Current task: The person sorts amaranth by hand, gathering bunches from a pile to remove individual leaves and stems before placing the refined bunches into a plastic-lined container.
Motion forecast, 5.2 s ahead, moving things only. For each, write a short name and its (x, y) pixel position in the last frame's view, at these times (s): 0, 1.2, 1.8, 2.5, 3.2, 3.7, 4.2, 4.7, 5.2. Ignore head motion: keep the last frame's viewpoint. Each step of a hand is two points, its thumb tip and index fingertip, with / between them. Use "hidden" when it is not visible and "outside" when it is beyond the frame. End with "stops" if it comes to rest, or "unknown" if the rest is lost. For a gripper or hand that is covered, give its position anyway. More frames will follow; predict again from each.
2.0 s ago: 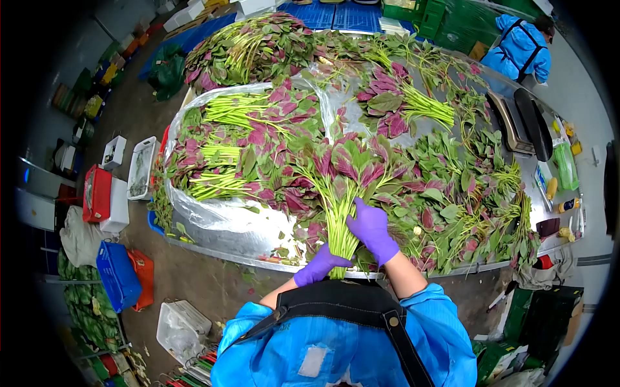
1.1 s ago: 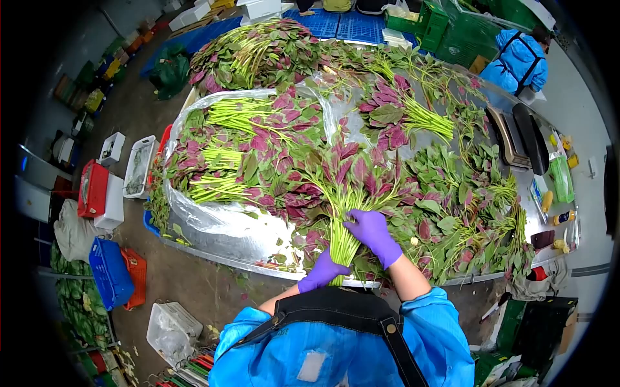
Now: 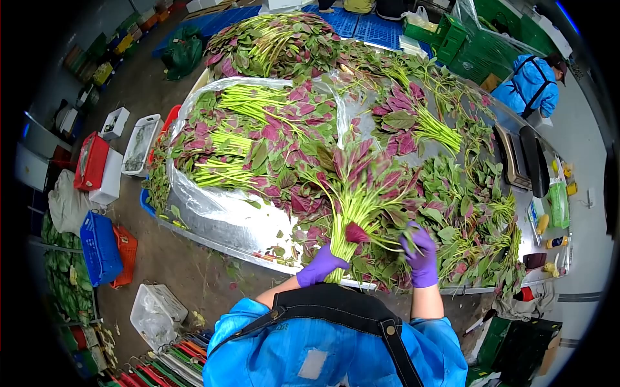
bunch of red-green amaranth: (355, 201) (358, 205) (366, 203) (356, 203) (365, 205) (354, 204) (355, 207) (370, 207) (408, 111)
left hand: (349, 267)/(349, 248) (350, 267)/(349, 245) (351, 269)/(345, 249) (349, 268)/(350, 245) (356, 272)/(356, 252) (349, 267)/(355, 254) (349, 266)/(353, 254) (358, 278)/(365, 263) (399, 244)/(395, 223)
right hand: (415, 236)/(404, 231) (366, 260)/(366, 241) (353, 219)/(361, 196) (373, 229)/(374, 220) (346, 217)/(343, 200) (361, 261)/(359, 249) (355, 257)/(356, 262) (365, 245)/(339, 237) (428, 140)/(429, 129)

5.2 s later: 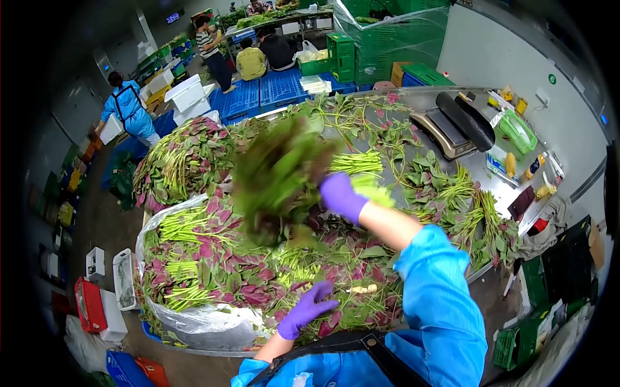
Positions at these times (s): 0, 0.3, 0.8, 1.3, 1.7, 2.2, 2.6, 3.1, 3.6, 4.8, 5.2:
bunch of red-green amaranth: (295, 179) (307, 148) (333, 194) (333, 180) (341, 182) (349, 177) stops
bunch of red-green amaranth: (194, 228) (194, 228) (194, 228) (194, 228) (194, 228) (194, 228) (190, 227) (195, 222) (197, 217) (200, 245) (180, 284)
left hand: (337, 304)/(330, 284) (345, 299)/(344, 287) (347, 278)/(344, 271) (343, 269)/(342, 263) (351, 274)/(347, 266) (266, 304)/(264, 294) (205, 308)/(206, 300) (178, 268)/(181, 262) (180, 233)/(184, 229) (182, 240)/(188, 234) (174, 293)/(181, 284)
right hand: (323, 196)/(319, 185) (327, 133)/(320, 119) (350, 181)/(348, 178) (354, 171)/(346, 157) (356, 183)/(345, 162) (236, 254)/(224, 241) (195, 248)/(183, 220) (190, 229)/(185, 212) (194, 225)/(189, 212) (186, 228)/(196, 231) (190, 227)/(192, 225)

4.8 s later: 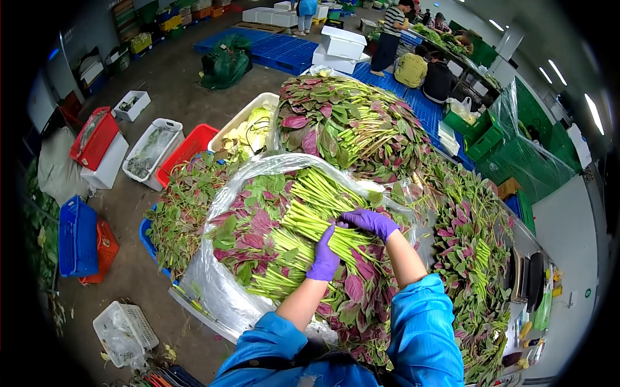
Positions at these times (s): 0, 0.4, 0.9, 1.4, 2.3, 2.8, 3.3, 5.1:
bunch of red-green amaranth: (341, 242) (329, 300) (361, 318) (416, 367) (354, 359) (365, 353) (361, 362) (395, 360)
curved knife with a pale handle: hidden hidden hidden hidden (429, 359) (443, 365) (420, 374) (453, 379)
left hand: (332, 226)/(337, 220) (323, 314)/(335, 303) (375, 323)/(373, 296) (428, 366)/(430, 344) (378, 367)/(377, 352) (380, 364)/(382, 350) (383, 366)/(382, 351) (374, 370)/(382, 362)
right hand: (343, 215)/(343, 221) (344, 215)/(342, 210) (346, 308)/(385, 250) (430, 365)/(458, 314) (416, 362)/(421, 352) (433, 364)/(442, 354) (408, 369)/(414, 358) (403, 371)/(398, 364)

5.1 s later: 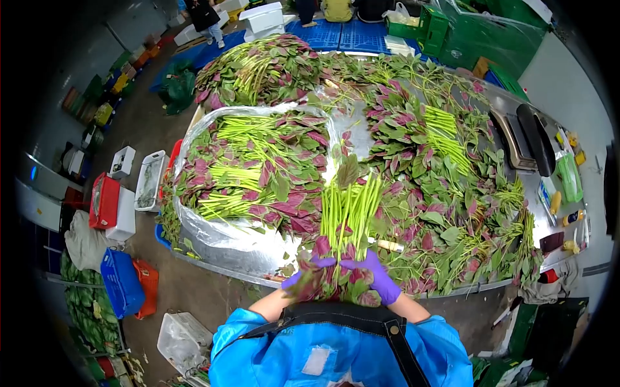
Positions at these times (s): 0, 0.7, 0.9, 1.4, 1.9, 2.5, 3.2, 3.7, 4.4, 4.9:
bunch of red-green amaranth: (341, 247) (333, 235) (316, 234) (316, 271) (308, 274) (311, 278) (315, 287) (325, 295) (311, 297) (382, 256)
left hand: (322, 263)/(334, 254) (331, 256)/(343, 230) (288, 263)/(313, 238) (297, 305)/(324, 280) (292, 306)/(320, 268) (292, 311)/(321, 283) (299, 316)/(329, 283) (310, 322)/(340, 300) (306, 310)/(332, 300) (315, 296)/(324, 286)
right hand: (347, 256)/(342, 250) (329, 246)/(339, 233) (326, 255)/(321, 257) (340, 268)/(345, 256) (339, 278)/(341, 270) (345, 261)/(346, 251) (389, 242)/(395, 218) (389, 232)/(392, 207) (388, 321)/(372, 305) (382, 310)/(379, 288)

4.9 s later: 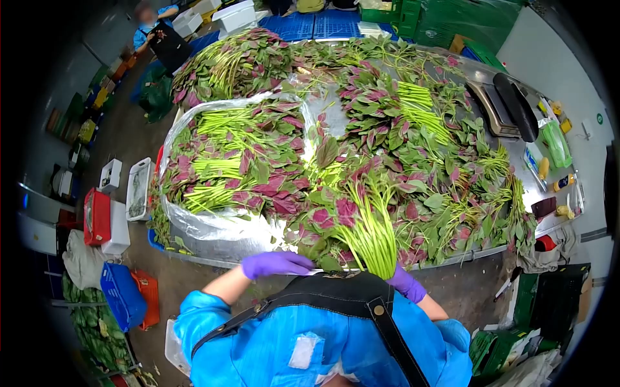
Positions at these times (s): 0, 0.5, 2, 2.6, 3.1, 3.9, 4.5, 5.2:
bunch of red-green amaranth: (366, 227) (349, 181) (356, 167) (356, 161) (343, 198) (344, 199) (344, 197) (339, 193)
left hand: (303, 273)/(311, 264) (342, 228)/(349, 221) (305, 193)/(312, 188) (311, 192)/(313, 182) (330, 237)/(345, 236) (337, 242)/(353, 239) (334, 237)/(355, 233) (350, 247)/(357, 238)
right hand: (373, 282)/(367, 260) (348, 241)/(347, 223) (434, 206)/(427, 190) (403, 194)/(402, 178) (345, 257)/(352, 243) (360, 203)/(365, 202) (362, 249)/(361, 235) (338, 203)/(345, 183)

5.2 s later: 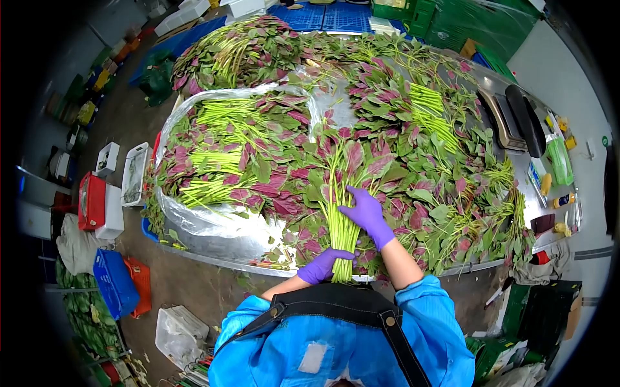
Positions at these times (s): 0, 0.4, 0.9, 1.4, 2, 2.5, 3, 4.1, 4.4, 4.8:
right hand: (342, 209)/(350, 188) (340, 210)/(348, 204) (347, 212)/(349, 199) (366, 257)/(362, 252) (346, 214)/(350, 211) (376, 232)/(377, 228) (378, 249)/(382, 243) (362, 232)/(362, 206) (347, 221)/(351, 198) (345, 228)/(345, 226)

